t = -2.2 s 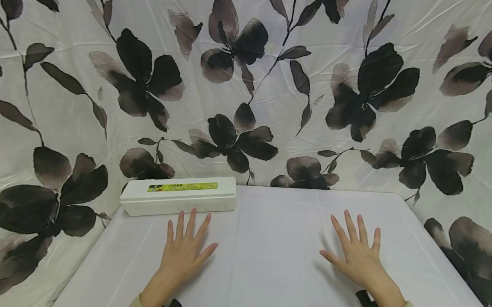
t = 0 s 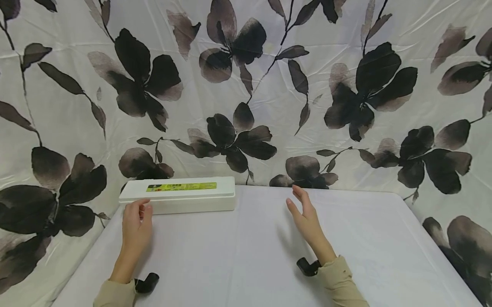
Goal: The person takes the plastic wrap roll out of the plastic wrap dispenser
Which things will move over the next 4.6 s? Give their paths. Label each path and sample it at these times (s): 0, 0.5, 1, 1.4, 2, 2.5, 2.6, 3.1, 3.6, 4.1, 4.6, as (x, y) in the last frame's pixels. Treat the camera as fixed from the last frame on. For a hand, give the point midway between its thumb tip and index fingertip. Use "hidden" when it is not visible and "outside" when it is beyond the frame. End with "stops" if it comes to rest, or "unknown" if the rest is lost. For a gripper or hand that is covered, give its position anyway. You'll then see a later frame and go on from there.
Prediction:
white plastic wrap dispenser box: (178, 204) (178, 204) (178, 204) (178, 204) (179, 204) (180, 206) (180, 207) (184, 210) (188, 213) (195, 217) (206, 219)
white dispenser lid with green label: (179, 188) (179, 188) (179, 188) (179, 188) (180, 187) (180, 189) (181, 190) (184, 193) (188, 196) (195, 200) (207, 203)
left hand: (143, 202) (115, 197) (113, 198) (114, 200) (113, 201) (114, 205) (113, 207) (116, 213) (121, 217) (127, 221) (137, 222)
right hand: (283, 192) (264, 187) (246, 190) (235, 194) (230, 196) (232, 197) (232, 197) (236, 200) (240, 203) (249, 208) (259, 211)

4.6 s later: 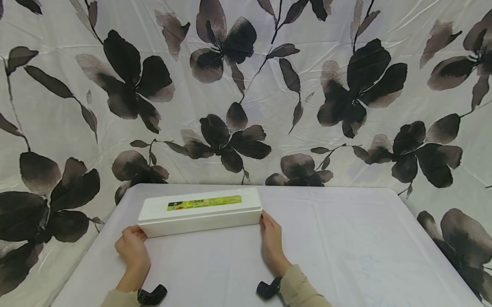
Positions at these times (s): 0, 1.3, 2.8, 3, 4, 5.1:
white plastic wrap dispenser box: (201, 220) (240, 223) (265, 243) (266, 247) (267, 254) (267, 254)
white dispenser lid with green label: (202, 204) (241, 206) (266, 225) (267, 229) (268, 237) (266, 236)
left hand: (132, 225) (170, 222) (187, 226) (187, 228) (193, 223) (208, 238)
right hand: (255, 211) (293, 219) (326, 230) (327, 230) (328, 230) (270, 205)

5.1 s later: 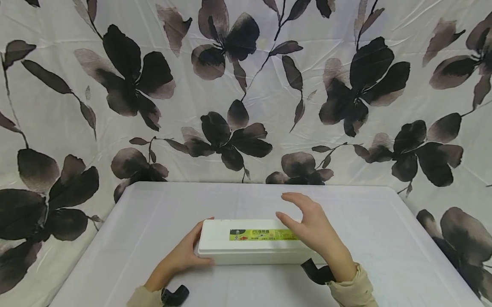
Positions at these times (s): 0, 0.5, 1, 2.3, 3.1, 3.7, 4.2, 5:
right hand: (272, 203) (257, 227) (256, 238) (254, 232) (254, 234) stops

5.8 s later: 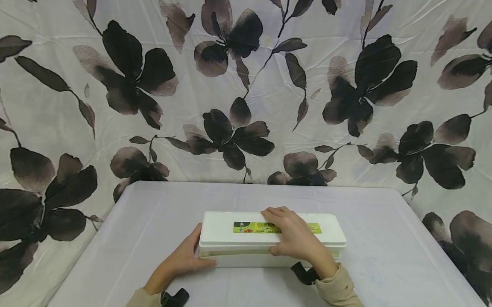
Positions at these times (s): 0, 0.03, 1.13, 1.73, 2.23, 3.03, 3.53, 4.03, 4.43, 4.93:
white dispenser lid with green label: (274, 229) (273, 228) (295, 211) (316, 214) (341, 218) (366, 222) (385, 226) (404, 230) (409, 229) (412, 232)
right hand: (258, 229) (259, 229) (278, 210) (298, 210) (321, 213) (343, 215) (360, 216) (378, 219) (383, 220) (388, 221)

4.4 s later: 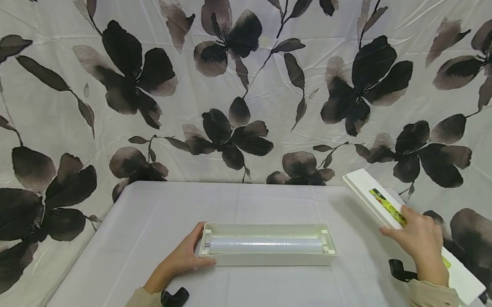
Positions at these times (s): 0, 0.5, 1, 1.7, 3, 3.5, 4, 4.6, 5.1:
white dispenser lid with green label: (407, 226) (409, 228) (411, 237) (406, 239) stops
right hand: (381, 218) (386, 220) (390, 229) (385, 232) (384, 229) (385, 227) (383, 214) (353, 194) (329, 189)

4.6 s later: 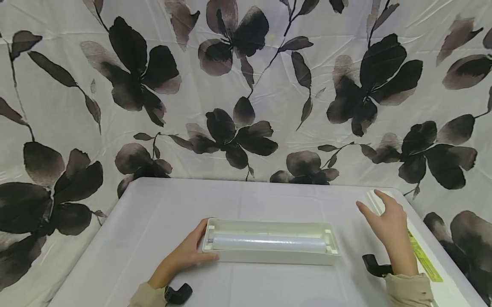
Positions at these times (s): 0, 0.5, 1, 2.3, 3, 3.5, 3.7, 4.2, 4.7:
right hand: (360, 196) (336, 191) (304, 203) (275, 231) (274, 237) stops

